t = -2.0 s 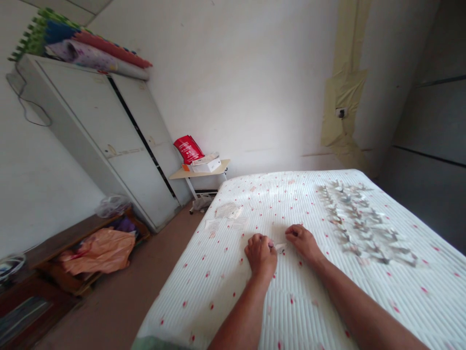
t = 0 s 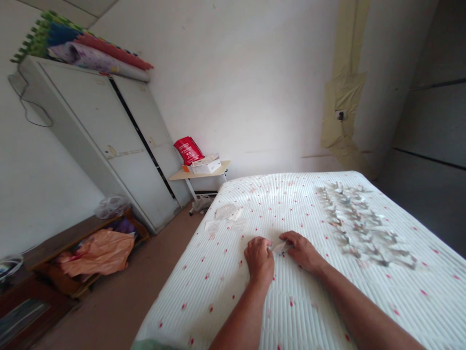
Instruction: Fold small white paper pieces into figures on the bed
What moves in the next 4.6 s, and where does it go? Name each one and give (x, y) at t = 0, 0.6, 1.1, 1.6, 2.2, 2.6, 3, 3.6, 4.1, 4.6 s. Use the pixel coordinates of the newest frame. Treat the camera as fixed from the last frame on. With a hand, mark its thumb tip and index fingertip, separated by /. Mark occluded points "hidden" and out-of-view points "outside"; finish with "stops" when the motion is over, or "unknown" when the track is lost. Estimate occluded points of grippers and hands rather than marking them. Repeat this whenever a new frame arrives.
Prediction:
left hand: (266, 252)/(271, 246) (274, 253)/(277, 247) (271, 248)/(276, 247) (274, 249)/(277, 253) (273, 249)/(277, 248) (270, 251)/(277, 249) (274, 255)/(278, 252) (277, 253)/(276, 251) (273, 255)/(277, 251) (276, 254)/(277, 250)
right hand: (295, 252)/(279, 240) (294, 253)/(279, 241) (283, 245)/(282, 239) (281, 244)/(281, 236) (282, 247)/(280, 241) (284, 245)/(279, 247) (288, 248)/(281, 248) (288, 249)/(283, 250) (290, 250)/(280, 250) (285, 248)/(280, 252)

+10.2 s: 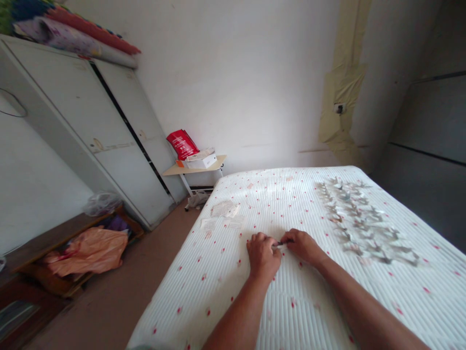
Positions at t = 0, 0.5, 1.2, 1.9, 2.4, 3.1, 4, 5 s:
right hand: (291, 245)/(282, 245) (291, 243)/(282, 243) (284, 243)/(275, 242) (288, 244)/(280, 246) (287, 250)/(276, 251) (285, 251)/(279, 255) (284, 248)/(280, 254) (286, 249)/(282, 247)

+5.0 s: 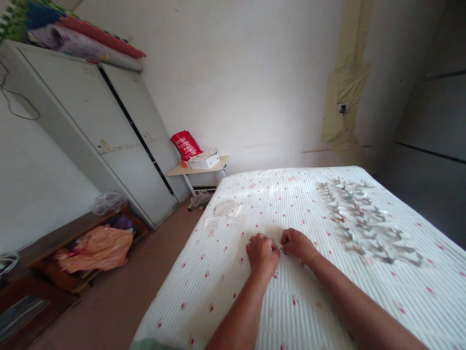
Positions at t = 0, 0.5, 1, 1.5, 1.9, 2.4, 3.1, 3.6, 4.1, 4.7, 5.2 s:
right hand: (288, 248)/(284, 246) (287, 248)/(285, 246) (289, 247)/(284, 245) (286, 249)/(278, 254) (285, 249)/(279, 254) (284, 249)/(279, 252) (283, 243)/(282, 248) (285, 244)/(283, 245) (288, 242)/(283, 243) (289, 242)/(284, 243) (296, 240)/(290, 239)

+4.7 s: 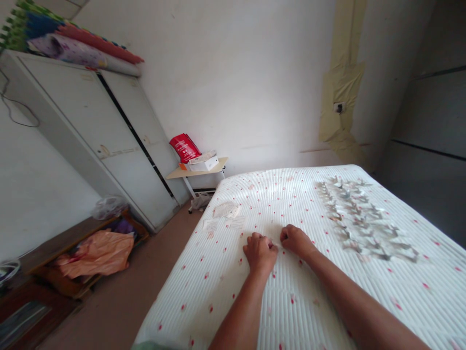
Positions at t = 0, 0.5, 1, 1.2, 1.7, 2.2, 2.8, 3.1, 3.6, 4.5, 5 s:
right hand: (288, 242)/(283, 243) (295, 240)/(289, 239) (283, 245)/(282, 245) (285, 245)/(283, 245) (287, 243)/(284, 244) (291, 241)/(286, 242) (287, 246)/(277, 243) (285, 246)/(279, 247) (280, 239)/(279, 245) (284, 249)/(279, 253) (284, 249)/(280, 254)

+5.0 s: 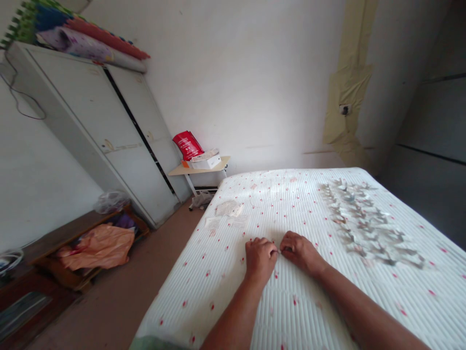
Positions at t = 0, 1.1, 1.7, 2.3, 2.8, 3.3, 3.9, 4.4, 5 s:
left hand: (275, 251)/(278, 255) (271, 250)/(274, 249) (272, 251)/(274, 248) (271, 250)/(275, 250) (276, 254)/(278, 251) (290, 255)/(281, 249) (273, 251)/(280, 249) stops
right hand: (286, 250)/(282, 255) (286, 248)/(283, 250) (285, 249)/(282, 246) (289, 249)/(274, 242) (285, 244)/(278, 248) (287, 246)/(284, 251) (289, 246)/(279, 251) (287, 250)/(283, 255) (284, 248)/(282, 254)

